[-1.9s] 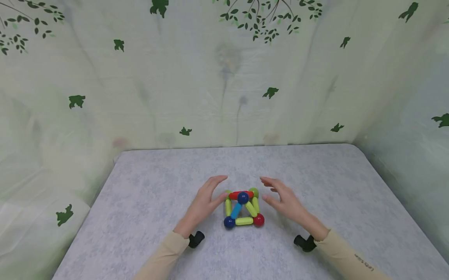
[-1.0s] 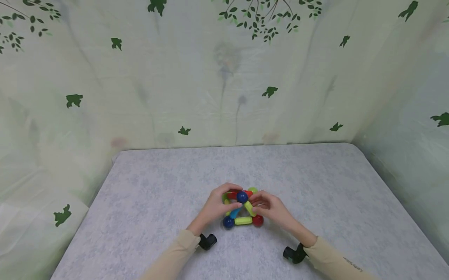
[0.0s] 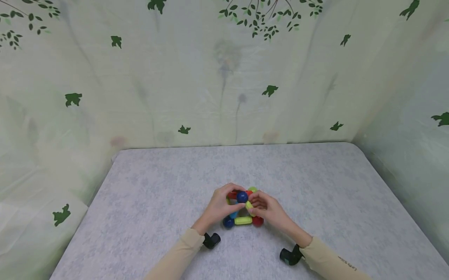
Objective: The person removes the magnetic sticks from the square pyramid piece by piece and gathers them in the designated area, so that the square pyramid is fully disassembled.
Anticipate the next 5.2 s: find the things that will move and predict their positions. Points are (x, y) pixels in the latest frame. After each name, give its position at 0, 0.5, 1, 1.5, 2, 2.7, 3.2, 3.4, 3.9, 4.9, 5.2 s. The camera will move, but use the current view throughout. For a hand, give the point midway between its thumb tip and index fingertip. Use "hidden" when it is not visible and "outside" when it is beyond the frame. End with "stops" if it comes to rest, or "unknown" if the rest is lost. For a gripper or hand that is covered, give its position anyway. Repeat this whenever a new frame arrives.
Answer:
light blue magnetic stick: (234, 213) (234, 213) (234, 211) (232, 211) (230, 210) (231, 204) (231, 204) (231, 203) (229, 203) stops
red magnetic stick: (232, 195) (232, 195) (229, 195) hidden hidden hidden hidden hidden hidden (243, 199) (245, 200)
red magnetic stick: (249, 193) (249, 193) (246, 195) (249, 200) (249, 199) (250, 204) (249, 205) (249, 206) (247, 206) (245, 215) (245, 216)
lime green magnetic stick: (250, 207) (250, 207) (251, 208) (250, 216) (248, 217) (242, 221) (239, 222) (239, 222) (238, 222) (229, 223) (229, 224)
square base of magnetic sticks and balls: (242, 208) (242, 208) (242, 209) (243, 212) (242, 212) (240, 215) (239, 215) (239, 215) (237, 215) stops

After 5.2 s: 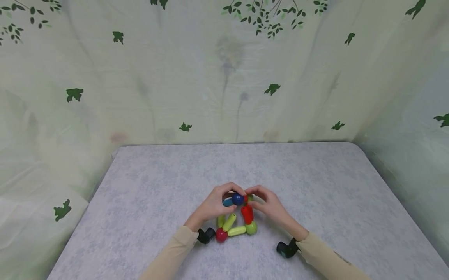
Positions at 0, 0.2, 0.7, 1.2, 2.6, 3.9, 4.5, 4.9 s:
dark blue magnetic ball: (237, 199) (238, 199) (239, 200) (240, 201) (232, 191) (215, 181) (220, 172) (224, 166)
red magnetic stick: (246, 215) (246, 215) (248, 220) (249, 221) (253, 222) stops
square base of magnetic sticks and balls: (236, 215) (236, 216) (238, 219) (239, 221) stops
left hand: (233, 201) (234, 200) (236, 202) (235, 202) (227, 191) (209, 180) (215, 170) (219, 164)

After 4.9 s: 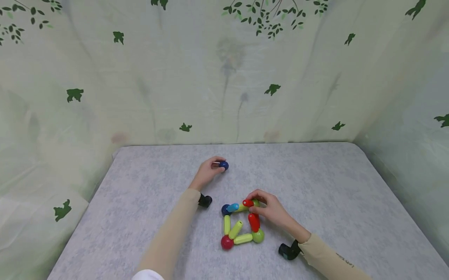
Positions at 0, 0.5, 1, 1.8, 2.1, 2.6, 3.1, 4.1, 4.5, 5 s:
light blue magnetic stick: (233, 207) (233, 207) (233, 207) (233, 207) (233, 207) (233, 207) (233, 207) (234, 206) (230, 197) (221, 193)
left hand: (219, 164) (222, 161) (224, 160) (216, 160) (212, 164) (210, 179) (223, 202) (228, 207) (225, 199) (216, 193)

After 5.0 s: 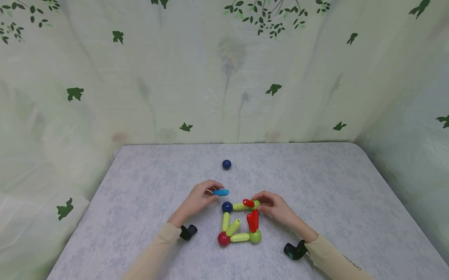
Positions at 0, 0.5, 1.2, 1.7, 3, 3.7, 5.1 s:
light blue magnetic stick: (220, 192) (207, 178) (206, 171) stops
left hand: (216, 192) (202, 178) (199, 170) (199, 169) (214, 182) (236, 200) (234, 199)

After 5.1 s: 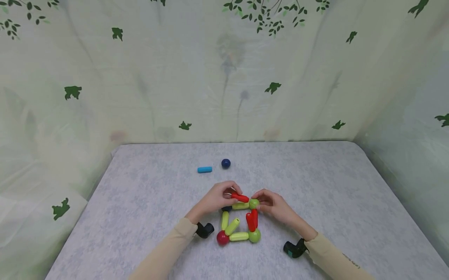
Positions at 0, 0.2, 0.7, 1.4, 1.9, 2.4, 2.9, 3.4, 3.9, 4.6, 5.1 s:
red magnetic stick: (240, 198) (236, 196) (212, 182) (204, 176) stops
red magnetic stick: (250, 222) (250, 222) (250, 222) (250, 222) (250, 222) (250, 222) (250, 222) (249, 222) (246, 223) (246, 224) (242, 213)
left hand: (233, 198) (228, 195) (205, 181) (197, 175) (199, 175) (215, 195) (238, 217) (245, 224) (242, 225) (242, 225) (242, 216)

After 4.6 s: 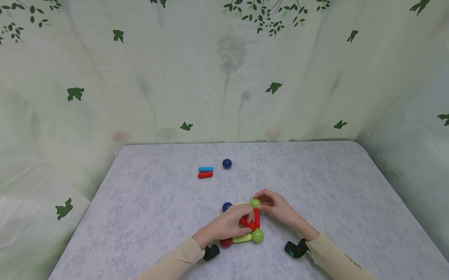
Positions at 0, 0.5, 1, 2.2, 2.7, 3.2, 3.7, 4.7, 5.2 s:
red magnetic stick: (247, 224) (243, 213) (227, 199) (205, 179) stops
lime green magnetic stick: (233, 227) (233, 227) (233, 227) (233, 227) (233, 227) (233, 227) (233, 227) (227, 226) (222, 212)
left hand: (244, 226) (243, 216) (224, 200) (202, 179) (202, 178) (203, 182) (219, 205) (225, 230) (222, 216)

